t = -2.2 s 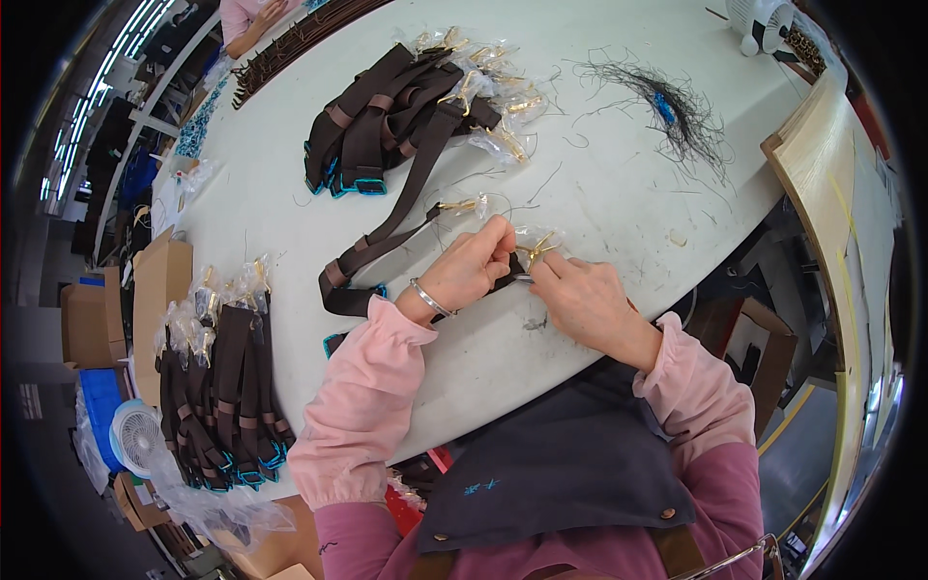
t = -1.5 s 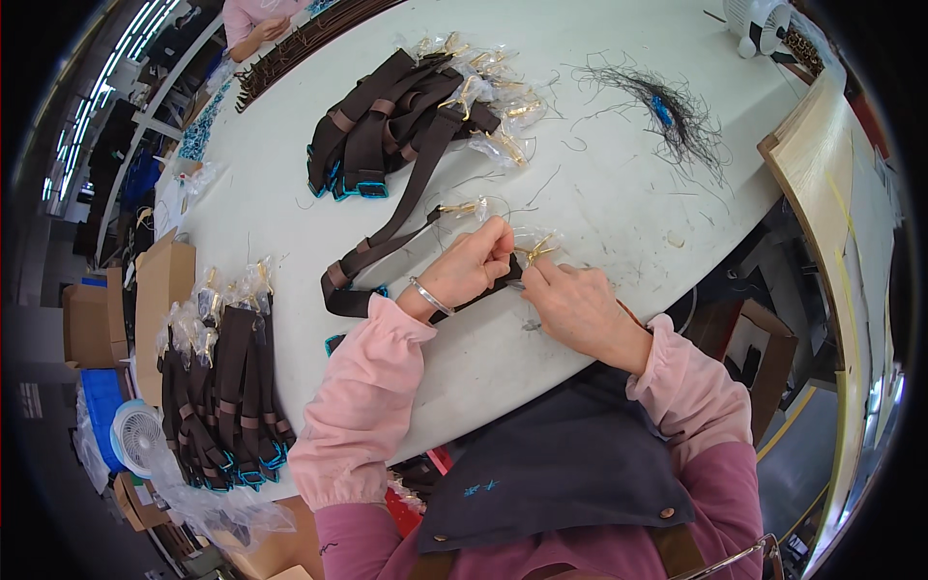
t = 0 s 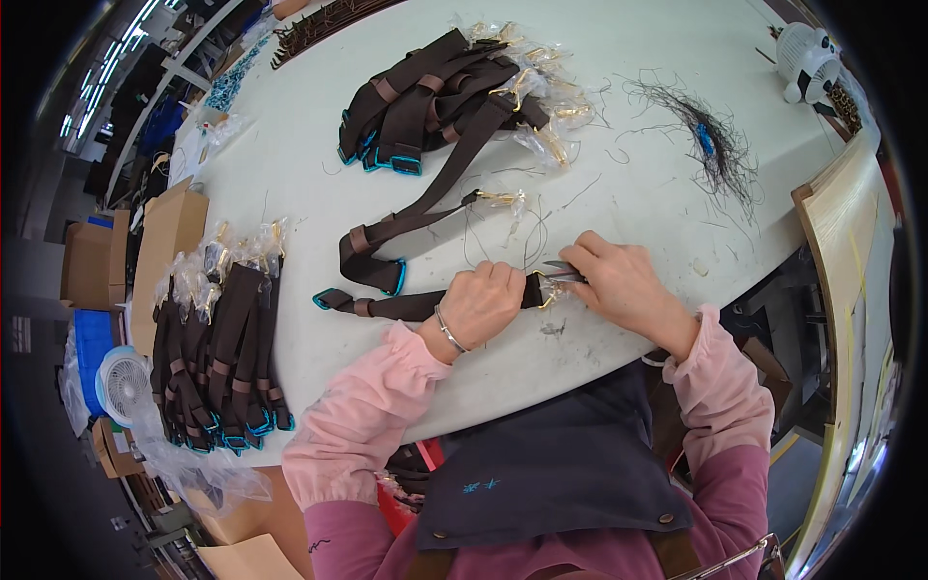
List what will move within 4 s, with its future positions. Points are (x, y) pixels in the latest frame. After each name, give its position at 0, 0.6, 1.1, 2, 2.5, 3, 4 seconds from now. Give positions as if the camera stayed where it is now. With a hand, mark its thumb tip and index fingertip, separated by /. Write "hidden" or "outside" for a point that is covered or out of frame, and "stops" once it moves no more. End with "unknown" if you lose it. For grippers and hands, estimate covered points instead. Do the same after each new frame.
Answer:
dark brown strap with gold hook and teal buckle: (423, 306) (415, 307) (412, 306) (408, 306) (411, 306) (411, 306) (477, 304)
thread snips with orange cord: (566, 271) (535, 268) (531, 268) (528, 271) (528, 271) (557, 276) (544, 289)
left hand: (502, 289)/(504, 287) (510, 276)/(510, 272) (509, 270)/(508, 270) (504, 281)/(505, 274) (500, 283)/(503, 269) (501, 264)/(497, 259) (514, 234)/(515, 247)
right hand: (566, 281)/(576, 260) (552, 276)/(554, 261) (551, 274)/(555, 262) (541, 277)/(546, 266) (540, 277)/(548, 266) (575, 278)/(580, 267) (552, 301)/(569, 297)

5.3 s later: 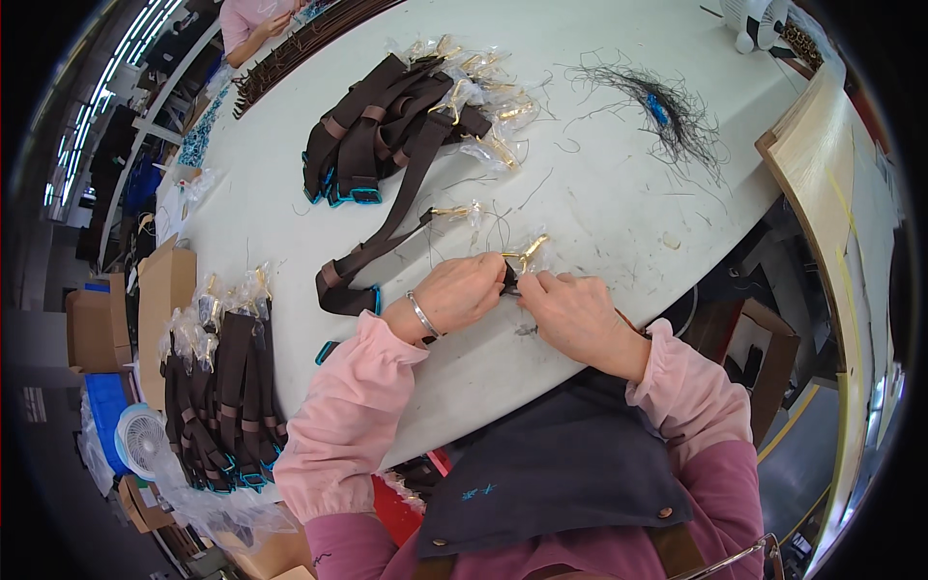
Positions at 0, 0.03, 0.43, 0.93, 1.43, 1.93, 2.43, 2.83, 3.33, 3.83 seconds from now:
dark brown strap with gold hook and teal buckle: (432, 333) (433, 333) (491, 259) (407, 313) (498, 266) (440, 311) (439, 327) (419, 350) stops
dark brown strap with gold hook and teal buckle: (341, 273) (341, 273) (341, 273) (341, 273) (341, 273) (341, 273) (341, 273) (347, 269) (398, 288) (399, 284)
thread snips with orange cord: (518, 293) (518, 292) (554, 258) (531, 275) (515, 278) (517, 273) (534, 283) (457, 211) (504, 244) (506, 230)
left hand: (495, 286)/(490, 278) (496, 285)/(490, 276) (502, 261)/(490, 238) (488, 281)/(489, 275) (495, 263)/(491, 260) (500, 241)/(497, 240) (431, 337)/(424, 320) (389, 263)/(386, 242) (445, 289)/(436, 279) (468, 260)/(469, 251)
right hand: (542, 302)/(540, 296) (541, 302)/(540, 296) (547, 273)/(561, 263) (535, 290)/(553, 279) (538, 280)/(537, 274) (533, 286)/(536, 272) (538, 291)/(534, 266) (477, 217)/(477, 199) (512, 246)/(523, 236) (509, 245)/(514, 225)

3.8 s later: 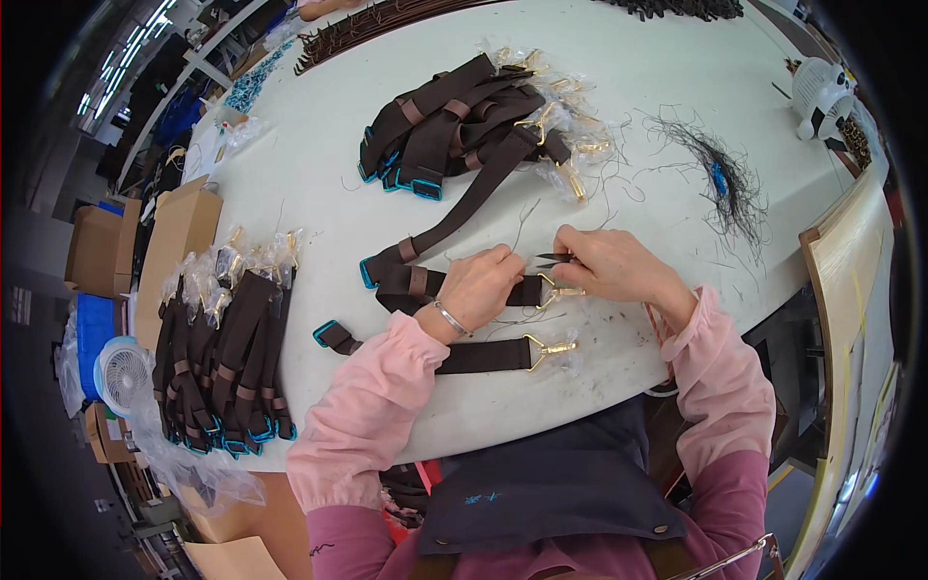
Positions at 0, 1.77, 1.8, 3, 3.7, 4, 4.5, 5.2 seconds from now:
dark brown strap with gold hook and teal buckle: (439, 286) (436, 289) (437, 289) (432, 278) (435, 275) (426, 277) (420, 264) (404, 279)
thread snips with orange cord: (560, 260) (549, 296) (551, 296) (547, 283) (542, 288) (536, 281) (583, 252) (569, 257)
left hand: (514, 279)/(517, 270) (500, 263)/(498, 257) (501, 259)/(499, 255) (534, 268)/(535, 257) (513, 278)/(514, 269) (522, 262)/(520, 244) (399, 284)/(407, 259) (492, 273)/(496, 250)
right hand: (560, 275)/(568, 256) (565, 296)/(575, 285) (569, 294)/(579, 284) (553, 294)/(567, 287) (543, 295)/(558, 285) (544, 296)/(553, 286) (581, 275)/(583, 267) (546, 230)/(516, 256)

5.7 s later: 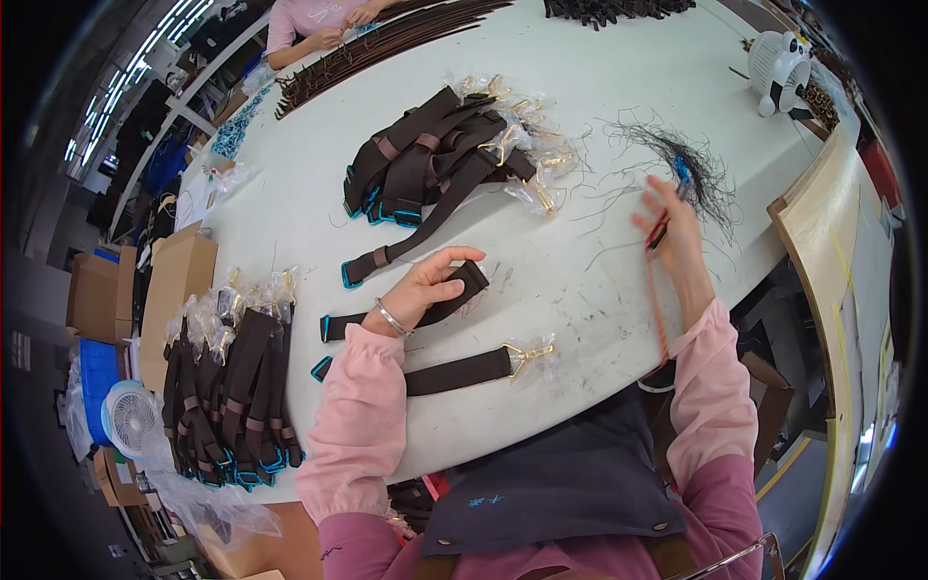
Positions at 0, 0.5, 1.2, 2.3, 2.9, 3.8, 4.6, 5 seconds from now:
thread snips with orange cord: (658, 229) (497, 265) (523, 243) (511, 282) (510, 281) (507, 275) (530, 295) (525, 290)
left hand: (465, 288)/(479, 254) (463, 301)/(456, 271) (497, 292)/(496, 280) (490, 286)/(493, 281) (488, 279)/(490, 264) (484, 271)/(480, 260) (503, 301)/(503, 277) (504, 289)/(498, 284)
right hand: (666, 181)/(646, 180) (502, 283)/(483, 267) (520, 257)/(534, 249) (523, 288)/(523, 277) (517, 293)/(520, 281) (519, 282)/(522, 270) (536, 311)/(543, 290) (532, 302)/(542, 287)

